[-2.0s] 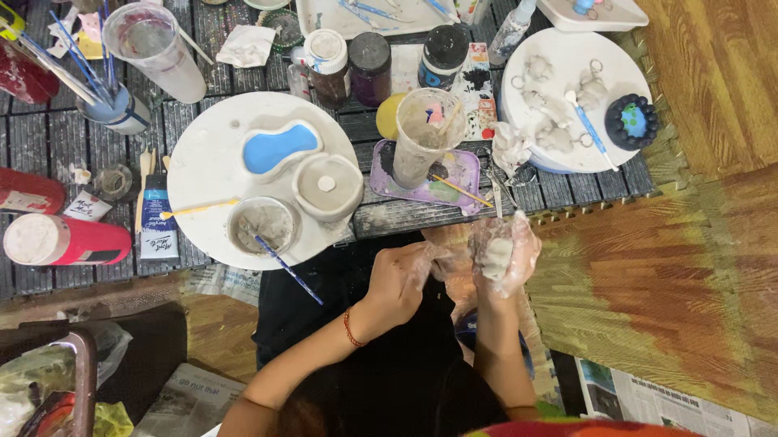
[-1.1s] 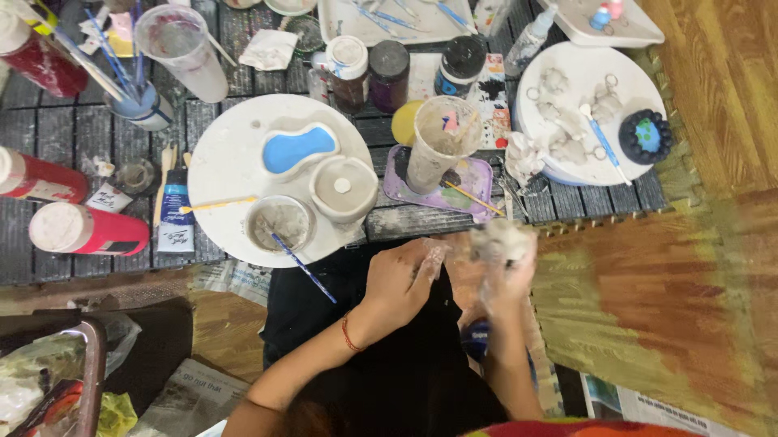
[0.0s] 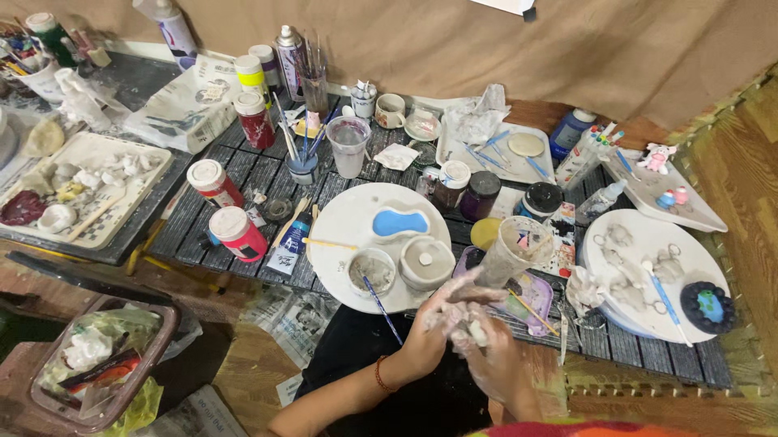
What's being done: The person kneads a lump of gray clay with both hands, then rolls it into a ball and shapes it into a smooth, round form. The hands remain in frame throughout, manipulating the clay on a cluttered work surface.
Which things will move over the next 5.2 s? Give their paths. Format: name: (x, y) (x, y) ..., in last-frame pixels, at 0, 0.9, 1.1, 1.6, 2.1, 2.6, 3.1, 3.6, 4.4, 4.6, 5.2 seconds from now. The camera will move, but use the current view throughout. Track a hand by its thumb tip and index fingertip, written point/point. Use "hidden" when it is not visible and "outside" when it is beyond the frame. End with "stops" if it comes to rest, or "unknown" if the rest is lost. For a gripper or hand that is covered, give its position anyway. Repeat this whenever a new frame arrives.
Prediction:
lump of gray clay: (472, 330) (488, 330) (510, 315) (538, 333) (511, 341) (514, 335) (545, 315) (473, 334) (517, 337) (515, 331) (482, 325)
left hand: (457, 312)/(474, 286) (445, 298)/(450, 290) (455, 306)/(465, 297) (472, 306)/(472, 276) (448, 282)/(460, 302) (464, 308)/(479, 303) (476, 323)/(494, 282) (487, 338)/(491, 346) (498, 344)/(520, 306) (496, 332)/(524, 297) (465, 285)/(488, 236)
right hand: (462, 327)/(468, 306) (497, 320)/(480, 313) (519, 317)/(508, 300) (560, 308)/(546, 290) (546, 331)/(515, 333) (519, 320)/(528, 301) (530, 319)/(572, 291) (548, 300)/(548, 289) (545, 334)/(551, 304) (539, 318)/(542, 277) (468, 341)/(514, 281)

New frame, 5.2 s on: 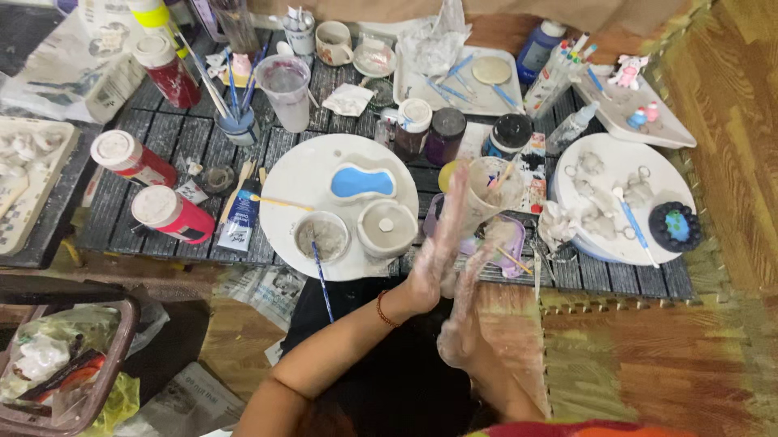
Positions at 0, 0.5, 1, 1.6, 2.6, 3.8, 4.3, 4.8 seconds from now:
lump of gray clay: (451, 282) (464, 275) (484, 273) (470, 268) (474, 281) (472, 277) (449, 247) (427, 258)
left hand: (429, 241)/(454, 180) (485, 278)/(507, 237) (471, 314)/(496, 236) (483, 270)/(472, 208) (469, 271)/(468, 265) (457, 257)/(463, 282) (345, 247)/(395, 266) (269, 148)/(291, 154)
right hand: (437, 302)/(484, 230) (451, 253)/(515, 182) (509, 220)/(531, 144) (512, 260)/(535, 168) (470, 267)/(472, 259) (461, 271)/(463, 259) (487, 237)/(444, 221) (425, 270)/(419, 239)

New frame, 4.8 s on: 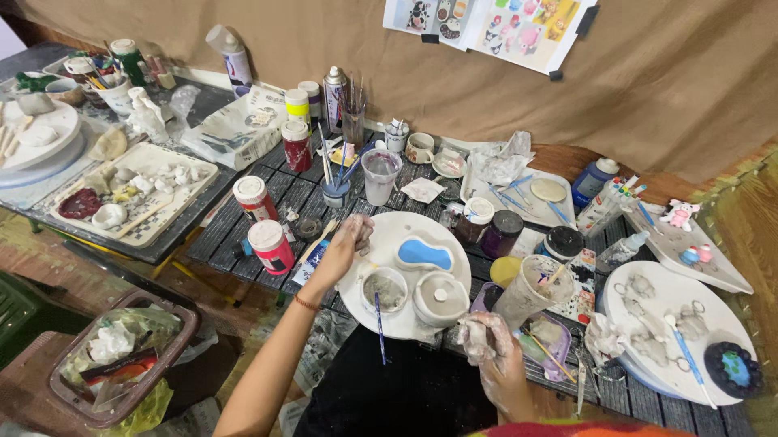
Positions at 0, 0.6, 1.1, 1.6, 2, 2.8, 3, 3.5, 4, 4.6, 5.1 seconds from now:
lump of gray clay: (475, 336) (497, 325) (495, 329) (460, 309) (465, 344) (535, 370) (536, 360) (568, 379) (560, 399) (550, 374) (598, 392)
wavy clay dish with blue inside: (425, 254) (424, 252) (419, 249) (408, 245) (417, 253) stops
gray clay pot with white knob: (440, 297) (440, 296) (450, 285) (450, 263) (452, 282) stops
small round bowl of clay slip: (384, 291) (384, 292) (400, 299) (422, 298) (409, 307) stops
thin dark blue paintbrush: (379, 328) (382, 327) (414, 337) (424, 336) (431, 335) stops
left hand: (359, 220)/(373, 228) (366, 250)/(377, 253) (365, 267)/(377, 267) (387, 294)/(414, 287) (463, 325)/(456, 331) (529, 361)/(548, 350) (522, 353)/(527, 340) (553, 351)/(574, 345) (553, 362)/(565, 386) (525, 336)/(562, 339) (508, 331)/(530, 317)
right hand: (473, 345)/(469, 319) (509, 324)/(489, 312) (502, 328)/(488, 313) (457, 336)/(452, 326) (479, 368)/(502, 335) (545, 354)/(564, 337) (562, 346)/(582, 336) (577, 379)/(570, 369) (633, 402)/(626, 358) (531, 374)/(555, 345) (529, 378)/(540, 330)

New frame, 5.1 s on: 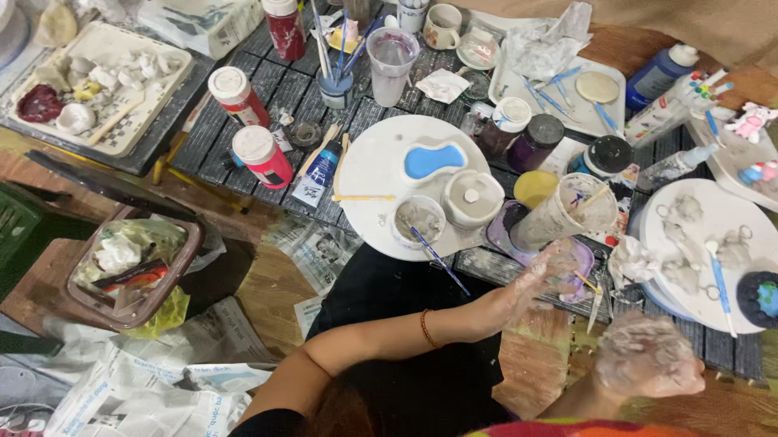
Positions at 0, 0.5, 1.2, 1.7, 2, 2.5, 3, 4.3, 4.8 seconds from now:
lump of gray clay: (638, 348) (538, 273) (571, 304) (568, 310) (525, 298) (541, 264) (550, 333) (542, 305) (578, 321)
left hand: (535, 266)/(560, 245) (517, 229)/(549, 235) (567, 322)/(588, 295) (515, 325)/(612, 252) (540, 282)/(584, 193) (556, 257)/(543, 176) (581, 289)/(617, 256) (554, 298)/(556, 294) (584, 317)/(594, 303)
right hand: (556, 325)/(576, 270) (511, 337)/(513, 276) (601, 303)/(675, 247) (596, 274)/(649, 237) (529, 313)/(581, 242) (576, 267)/(570, 180) (538, 318)/(565, 302) (572, 289)/(574, 268) (624, 322)/(644, 286)

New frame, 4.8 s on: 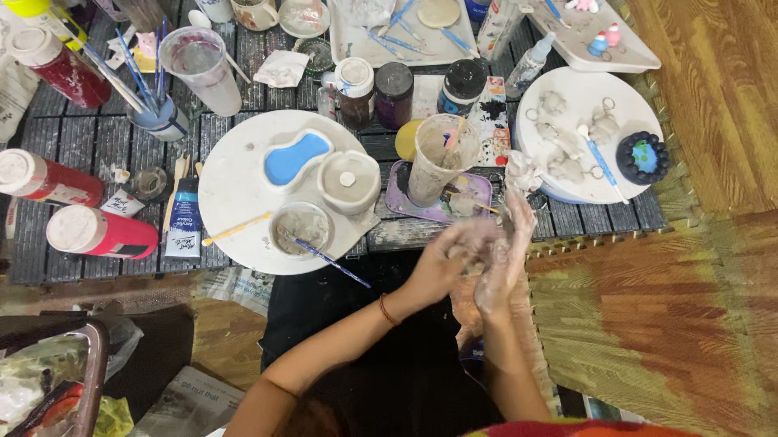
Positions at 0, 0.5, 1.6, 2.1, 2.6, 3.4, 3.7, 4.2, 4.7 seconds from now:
lump of gray clay: (477, 252) (507, 280) (513, 264) (507, 268) (488, 284) (481, 286) (495, 293) (346, 271) (139, 207)
left hand: (478, 247)/(485, 229) (477, 244)/(529, 221) (486, 279)/(520, 217) (450, 228)/(516, 188) (495, 222)/(503, 157) (497, 274)/(505, 196) (524, 335)/(522, 230) (330, 255)/(357, 184) (68, 186)/(108, 164)
right hand: (502, 244)/(511, 201) (526, 268)/(566, 213) (530, 214)/(494, 196) (581, 255)/(592, 186) (517, 299)/(592, 257) (527, 244)/(580, 234) (499, 245)/(556, 185) (358, 266)/(374, 166) (406, 243)/(392, 208)

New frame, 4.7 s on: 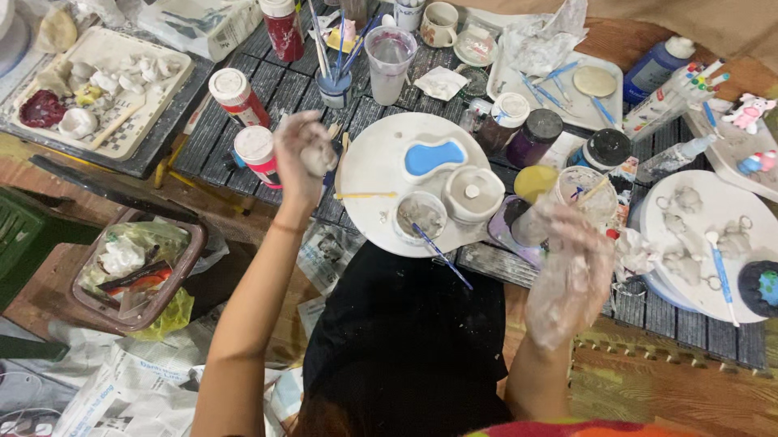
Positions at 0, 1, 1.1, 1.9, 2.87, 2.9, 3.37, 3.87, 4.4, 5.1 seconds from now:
lump of gray clay: (317, 158) (364, 223) (366, 231) (397, 254) (444, 270) (457, 263) (479, 265) (448, 262) (477, 238) (464, 239)
wavy clay dish with blue inside: (434, 157) (410, 154) (408, 155) (399, 164) (398, 180) stops
gray clay pot with white knob: (473, 194) (464, 147) (460, 144) (443, 135) (410, 130) stops
small round bowl of clay slip: (419, 217) (461, 199) (464, 196) (471, 184) (474, 153) stops
thin dark blue paintbrush: (441, 256) (497, 207) (504, 200) (520, 187) (520, 130) stops
yellow wooden sculpting stick: (365, 194) (402, 230) (408, 233) (430, 237) hidden hidden hidden (476, 225) hidden hidden
left hand: (284, 123)/(314, 118) (358, 193)/(373, 195) (360, 201)/(377, 203) (397, 223)/(409, 227) (443, 228)/(462, 185) (465, 257)/(460, 192) (433, 241)/(471, 164) (412, 210)/(449, 131) (430, 204)/(483, 135) (430, 220)/(475, 131)
right hand: (573, 267)/(561, 235) (579, 303)/(580, 284) (578, 302)/(580, 287) (569, 225)/(583, 216) (446, 267)/(450, 199) (455, 264)/(459, 193) (462, 257)/(525, 199) (442, 287)/(491, 209) (480, 221)/(542, 173) (515, 173)/(584, 179)

